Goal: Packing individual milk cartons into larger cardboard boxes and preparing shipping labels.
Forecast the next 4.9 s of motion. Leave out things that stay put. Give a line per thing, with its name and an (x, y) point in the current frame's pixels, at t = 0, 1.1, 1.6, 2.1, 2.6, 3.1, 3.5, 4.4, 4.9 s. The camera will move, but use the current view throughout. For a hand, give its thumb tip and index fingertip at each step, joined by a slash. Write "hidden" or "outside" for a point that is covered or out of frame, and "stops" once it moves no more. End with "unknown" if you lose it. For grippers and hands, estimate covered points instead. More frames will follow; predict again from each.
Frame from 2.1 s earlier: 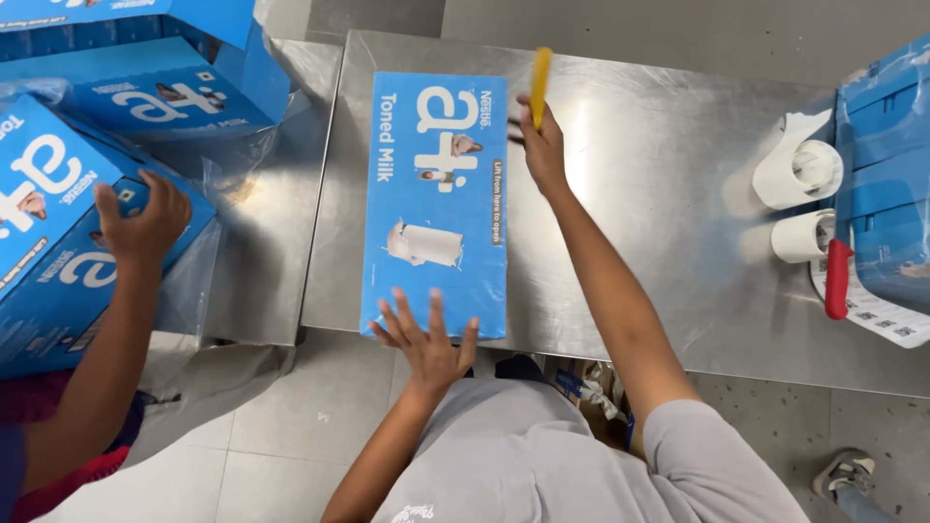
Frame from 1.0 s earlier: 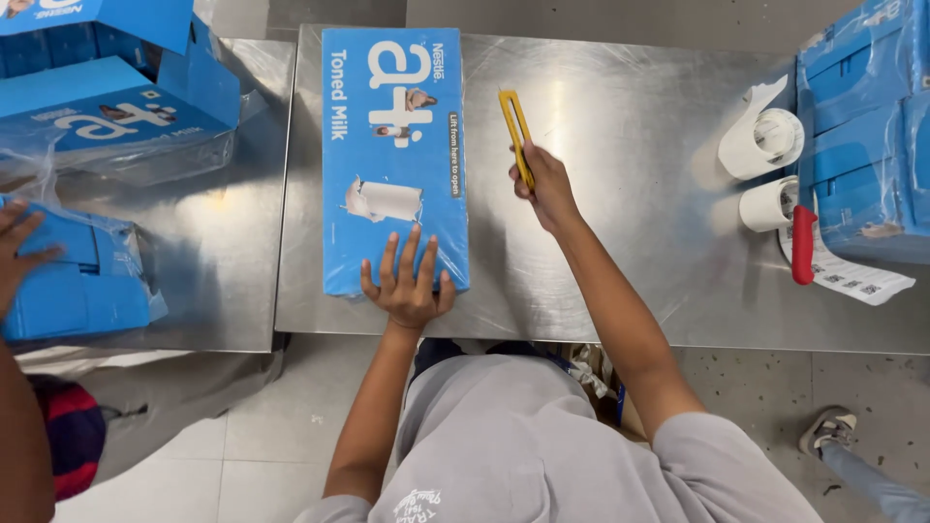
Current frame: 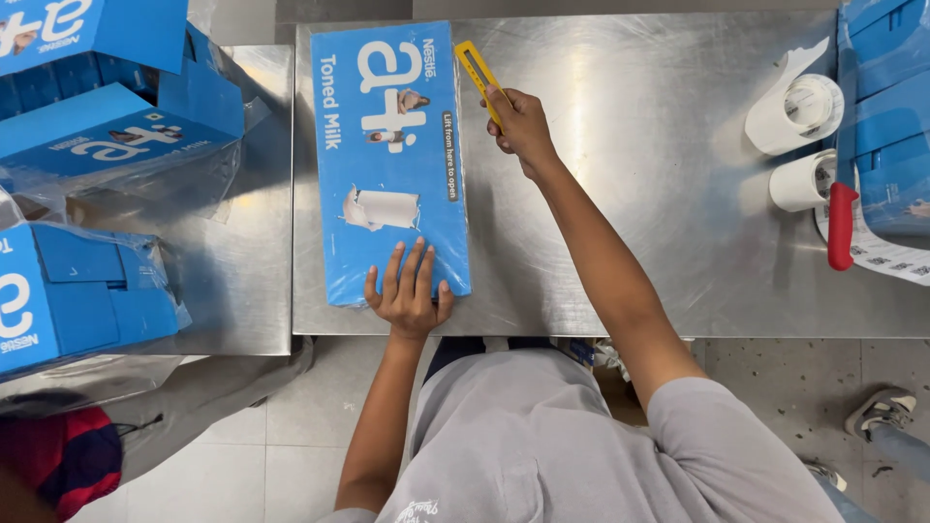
blue Nestle cardboard milk box: (389, 163) (419, 177) (482, 214) stops
yellow utility knife: (482, 83) (524, 237) (570, 308) (580, 327) (545, 310) (519, 306) (496, 319) (608, 254) outside
clear plastic wrap: (391, 166) (415, 173) (458, 184) (458, 184) (418, 205) (426, 201) (448, 196) (396, 97) (374, 30)
left hand: (441, 277)/(431, 249) (372, 289)/(349, 270) (433, 276)/(427, 258) (455, 326)/(442, 310) (472, 298)/(462, 291) (467, 278)/(465, 286) (490, 287)/(488, 298) (303, 179)/(313, 168) (218, 178)/(213, 169)
right hand: (489, 86)/(480, 110) (535, 241)/(524, 261) (582, 316)/(568, 330) (594, 340)/(582, 351) (556, 340)/(556, 329) (528, 335)/(529, 319) (492, 345)/(503, 328) (604, 272)/(600, 270) (534, 11)/(523, 23)

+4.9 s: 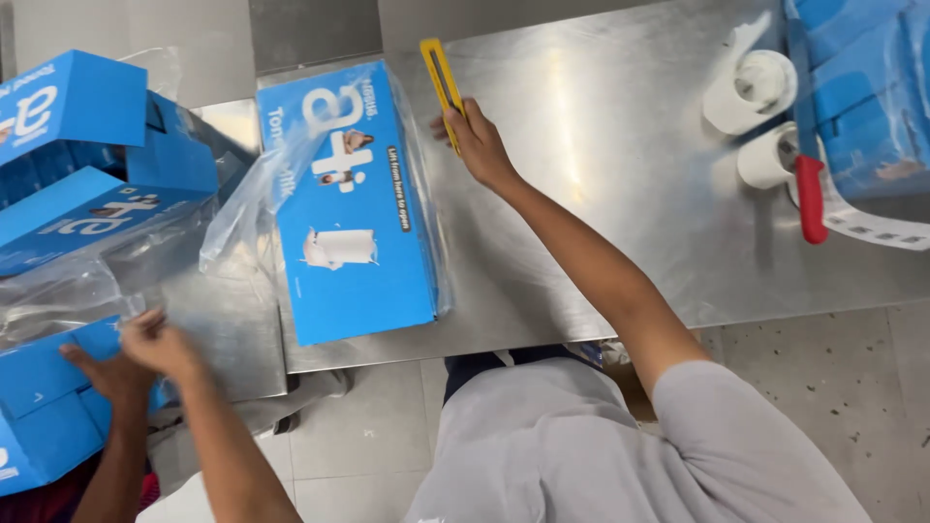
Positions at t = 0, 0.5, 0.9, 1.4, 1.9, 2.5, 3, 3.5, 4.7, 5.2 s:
blue Nestle cardboard milk box: (346, 200) (377, 208) (379, 212) (375, 216) (376, 208) (394, 273) (373, 273) (383, 267) (336, 265) (356, 251)
yellow utility knife: (443, 93) (430, 43) (545, 170) (442, 43) (465, 46) (562, 226) (530, 236) (555, 251) (485, 309) (490, 282)
clear plastic wrap: (283, 167) (285, 96) (337, 67) (600, 209) stops
left hand: (170, 318)/(162, 312) (300, 103)/(292, 99) (322, 40)/(314, 26) (489, 308)/(489, 262) (440, 351)/(422, 334) (457, 317)/(456, 300) (497, 340)/(491, 308) (509, 301)/(510, 277) (232, 106)/(234, 101) (248, 191)/(251, 139)
right hand: (451, 112)/(444, 120) (431, 58)/(421, 64) (546, 182)/(536, 186) (451, 68)/(441, 65) (467, 68)/(455, 74) (561, 249)/(556, 248) (530, 255)/(532, 253) (561, 272)/(551, 264) (500, 320)/(491, 281) (504, 300)/(501, 261)

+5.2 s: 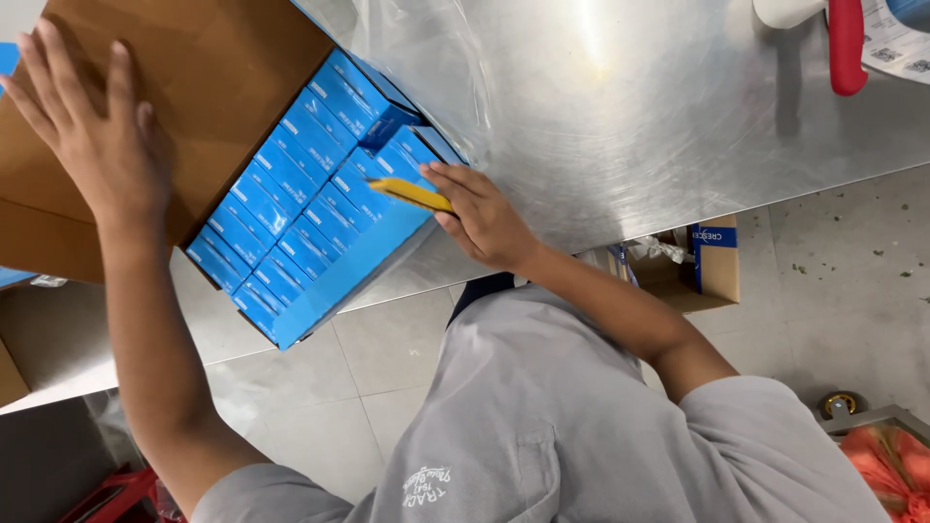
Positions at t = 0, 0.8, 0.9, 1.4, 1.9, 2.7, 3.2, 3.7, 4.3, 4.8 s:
blue Nestle cardboard milk box: (298, 177) (278, 187) (280, 186) (289, 190) (301, 204) (299, 203) (306, 202) (314, 179) (337, 158) (370, 160)
yellow utility knife: (416, 195) (527, 134) (539, 141) (537, 147) (551, 151) (588, 138) hidden hidden hidden hidden
left hand: (147, 121)/(121, 59) (384, 213)/(391, 169) (388, 217)/(391, 167) (417, 226)/(391, 179) (455, 274)/(464, 234) (511, 302)/(535, 273) (529, 307)/(534, 274) (393, 316)/(377, 307) (254, 249)/(155, 187) (221, 197)/(208, 191)
right hand: (435, 213)/(426, 169) (535, 155)/(506, 153) (547, 159)/(522, 160) (542, 162)/(529, 164) (563, 161)/(541, 166) (598, 155)/(583, 144) unknown

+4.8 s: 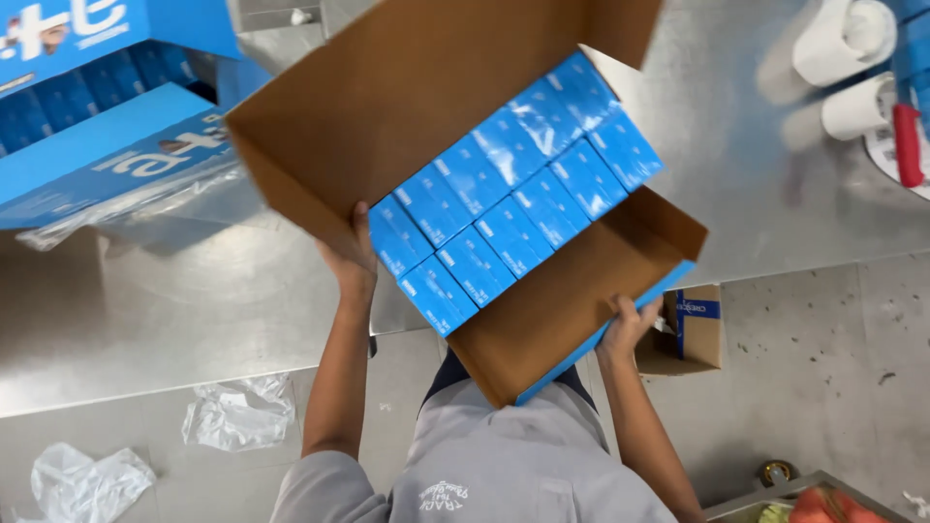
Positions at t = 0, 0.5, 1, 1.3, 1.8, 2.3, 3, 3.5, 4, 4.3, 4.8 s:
blue Nestle cardboard milk box: (509, 196) (403, 198) (367, 214) (378, 207) (375, 205) (381, 204) (371, 198) (380, 195) (359, 195) (364, 202) (363, 209)
blue milk carton: (437, 295) (437, 295) (437, 295) (437, 295) (476, 313) (584, 262) (659, 102) (648, 60) stops
blue milk carton: (475, 266) (475, 266) (475, 266) (475, 266) (475, 266) (475, 266) (475, 266) (475, 266) (488, 264) (636, 230) (719, 178)
left hand: (362, 207)/(342, 200) (385, 331)/(361, 325) (301, 338)/(285, 319) (317, 323)/(304, 310) (345, 324)/(320, 319) (337, 326)/(312, 322) (324, 321)/(299, 313) (335, 310)/(309, 300) (301, 321)/(294, 305) (305, 328)/(283, 318) (329, 313)/(296, 329)
right hand: (622, 296)/(643, 277) (565, 134)/(558, 108) (563, 153)/(580, 123) (564, 154)/(577, 120) (486, 348)/(471, 301) (624, 258)/(621, 226) (624, 150)/(688, 103) (547, 139)/(596, 73) (514, 286)/(505, 243) (669, 239)/(675, 204) (700, 188)/(707, 186)

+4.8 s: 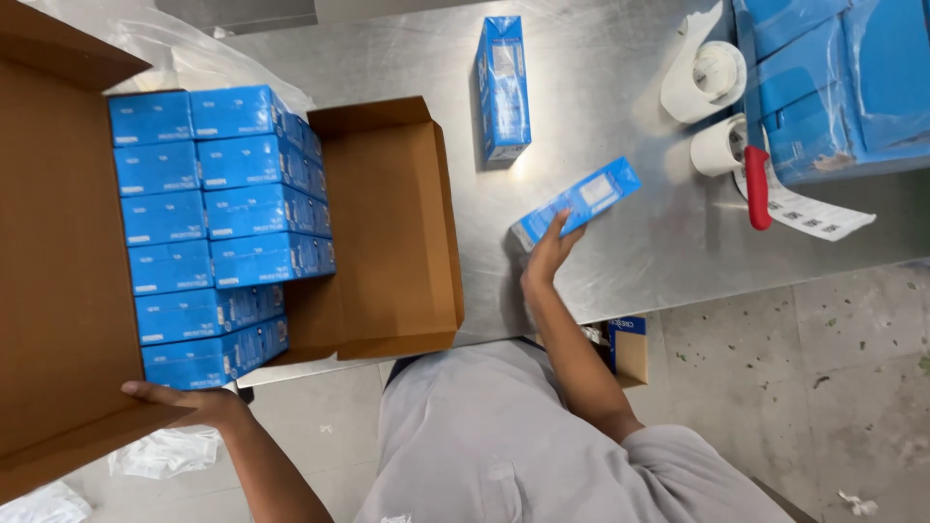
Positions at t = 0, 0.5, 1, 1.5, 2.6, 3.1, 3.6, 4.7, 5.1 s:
blue Nestle cardboard milk box: (218, 247) (208, 254) (221, 230) (205, 232) (208, 236) (204, 243) (213, 218) (206, 234) (199, 243)
blue milk carton: (577, 203) (539, 90) (526, 76) stops
blue milk carton: (262, 259) (262, 259) (262, 259) (300, 250) (598, 142) (553, 89) (565, 76) stops
blue milk carton: (254, 209) (254, 209) (254, 209) (254, 209) (254, 209) (254, 209) (256, 188) (633, 200) (624, 98)
left hand: (184, 360)/(133, 384) (129, 400)/(107, 401) (159, 367)/(144, 355) (160, 366)/(149, 352) (129, 385)/(96, 381) (121, 390)/(95, 380) (152, 352)/(149, 335) (167, 366)/(124, 370) (170, 367)/(121, 371)
right hand: (565, 211)/(580, 206) (543, 98)/(537, 91) (491, 107)/(499, 85) (330, 272)/(310, 230) (590, 154)/(603, 148) (553, 104)/(554, 90) (291, 222)/(268, 153) (624, 211)/(639, 210) (629, 108)/(633, 95)

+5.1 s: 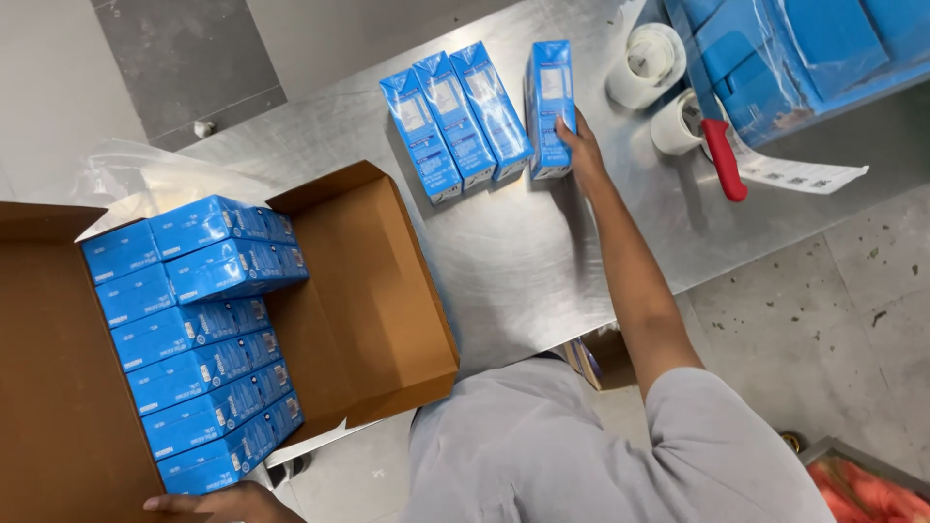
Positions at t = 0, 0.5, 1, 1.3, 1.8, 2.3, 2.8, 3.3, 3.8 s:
blue Nestle cardboard milk box: (196, 346) (203, 353) (204, 325) (198, 341) (211, 335) (198, 340) (191, 342) (193, 326) (210, 330)
blue milk carton: (551, 110) (518, 94) stops
blue milk carton: (221, 269) (221, 269) (228, 255) (336, 274) (609, 213) (589, 129) (556, 83) stops
blue milk carton: (205, 225) (205, 225) (205, 225) (205, 225) (205, 225) (205, 225) (205, 225) (205, 225) (265, 247)
left hand: (192, 469)/(147, 485) (165, 504)/(154, 479) (175, 471)/(170, 454) (157, 495)/(149, 479) (166, 490)/(142, 486) (210, 467)/(158, 494) (186, 449)/(124, 493) (161, 467)/(151, 459) (173, 475)/(173, 447)
right hand: (559, 119)/(564, 102) (487, 120)/(499, 93) (234, 299)/(181, 250) (380, 301)/(368, 255) (622, 236)/(662, 231) (602, 129)/(613, 124) (559, 83)/(553, 77) (347, 145)/(342, 89) (283, 271)/(244, 216)

